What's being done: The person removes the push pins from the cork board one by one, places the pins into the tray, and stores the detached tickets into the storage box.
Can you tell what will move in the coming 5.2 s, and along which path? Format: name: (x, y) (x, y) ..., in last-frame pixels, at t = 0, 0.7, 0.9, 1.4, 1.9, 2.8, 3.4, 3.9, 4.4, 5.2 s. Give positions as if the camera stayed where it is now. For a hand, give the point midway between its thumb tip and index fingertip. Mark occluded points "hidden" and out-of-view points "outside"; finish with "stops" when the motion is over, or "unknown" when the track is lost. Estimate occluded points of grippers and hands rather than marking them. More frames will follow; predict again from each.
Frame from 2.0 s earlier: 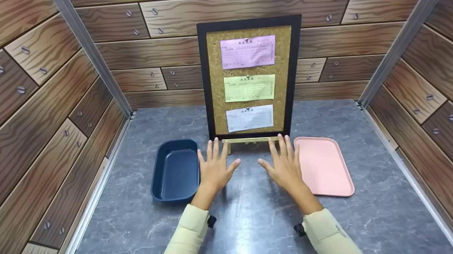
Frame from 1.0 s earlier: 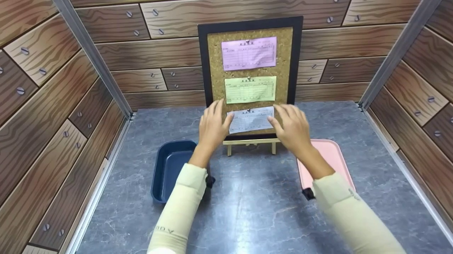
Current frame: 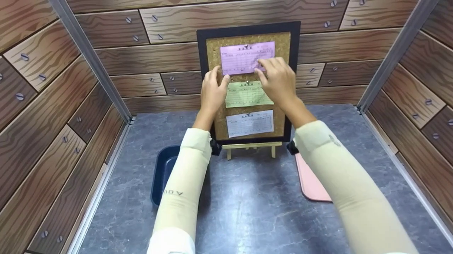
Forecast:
pink paper ticket: (248, 58) (248, 58) (248, 58) (248, 58) (246, 58) (246, 58) (246, 60) (246, 60) (246, 63) (243, 71)
small metal push pin: (246, 46) (246, 46) (246, 46) (246, 46) (246, 46) (246, 46) (246, 46) (245, 47) (244, 49) (265, 67)
left hand: (231, 76) (232, 69) (232, 69) (233, 66) (234, 66) (238, 63) (232, 65) (231, 66) (228, 68) (226, 76)
right hand: (261, 71) (255, 59) (255, 57) (253, 53) (252, 52) (253, 52) (252, 52) (252, 55) (250, 55) (270, 73)

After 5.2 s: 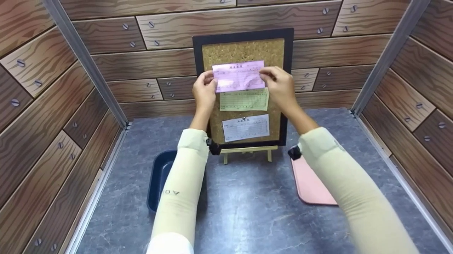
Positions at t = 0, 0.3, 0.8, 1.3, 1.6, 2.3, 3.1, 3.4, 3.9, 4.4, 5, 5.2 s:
pink paper ticket: (239, 76) (237, 78) (230, 92) (214, 116) (199, 131) (174, 159) (170, 168) (172, 170) (174, 174) (174, 178) (174, 182) (174, 182)
small metal push pin: (260, 72) (266, 78) (286, 103) (303, 128) (312, 144) (321, 167) (317, 177) (316, 178) (315, 179) stops
left hand: (222, 82) (222, 83) (214, 98) (198, 122) (186, 139) (164, 167) (164, 175) (164, 176) (165, 179) (167, 185) (172, 185) (180, 176)
right hand: (265, 79) (273, 86) (292, 109) (309, 133) (316, 147) (325, 168) (321, 179) (320, 180) (319, 181) (319, 180) (314, 173) (309, 166)

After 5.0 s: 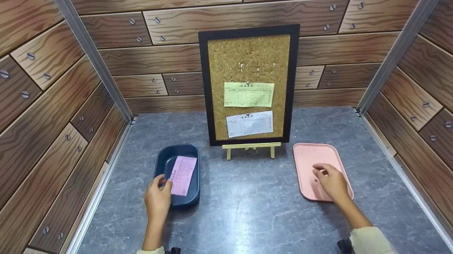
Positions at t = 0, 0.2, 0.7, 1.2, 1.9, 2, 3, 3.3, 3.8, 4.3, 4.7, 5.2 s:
left hand: (175, 179) (184, 171) (209, 147) (221, 129) (229, 112) (230, 109) (232, 103) stops
right hand: (317, 170) (312, 164) (298, 147) (286, 130) (270, 107) (267, 103) (254, 89) stops

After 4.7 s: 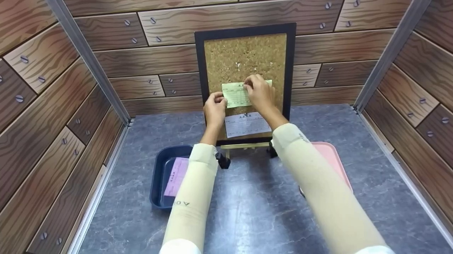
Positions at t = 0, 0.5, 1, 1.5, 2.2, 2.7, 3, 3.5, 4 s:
green paper ticket: (246, 94) (246, 95) (244, 95) (243, 100) (238, 113) (222, 128) (208, 136) (190, 150) (179, 161)
small metal push pin: (245, 83) (245, 85) (249, 91) (260, 98) (286, 123) (298, 138) (307, 144) (322, 157) (328, 168)
left hand: (231, 102) (231, 102) (229, 105) (227, 110) (220, 124) (207, 140) (195, 149) (178, 164) (169, 176)
right hand: (250, 89) (250, 91) (256, 96) (266, 104) (291, 128) (303, 142) (311, 148) (326, 160) (332, 171)

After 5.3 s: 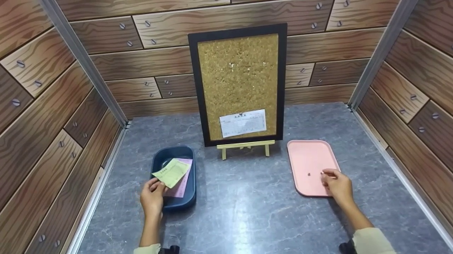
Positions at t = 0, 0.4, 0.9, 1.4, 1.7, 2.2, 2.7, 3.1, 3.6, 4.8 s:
left hand: (169, 182) (179, 183) (195, 173) (211, 159) (218, 150) (224, 139) (227, 133) (229, 130) (228, 127) (228, 127)
right hand: (327, 175) (325, 172) (312, 162) (297, 150) (289, 147) (274, 138) (261, 129) (256, 123) (247, 119) (247, 119)

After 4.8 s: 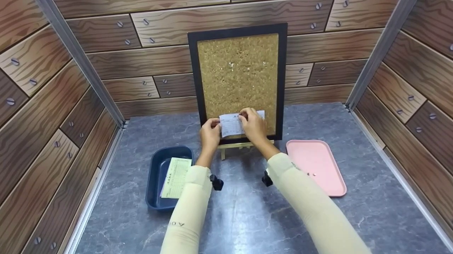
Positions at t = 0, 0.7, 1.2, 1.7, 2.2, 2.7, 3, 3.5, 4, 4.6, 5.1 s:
white paper ticket: (240, 124) (240, 124) (240, 125) (241, 125) (237, 125) (230, 127) (220, 133) (200, 142) (181, 151) (172, 166) (169, 173)
small metal push pin: (239, 114) (239, 114) (240, 115) (242, 115) (251, 115) (269, 121) (284, 129) (305, 138) (316, 149) (317, 159) (315, 165)
left hand: (227, 127) (228, 127) (228, 126) (227, 127) (224, 130) (215, 136) (206, 144) (187, 156) (170, 168) (164, 183) (164, 186)
right hand: (246, 119) (246, 119) (246, 120) (249, 120) (256, 120) (275, 126) (289, 134) (309, 141) (320, 152) (320, 161) (320, 166)

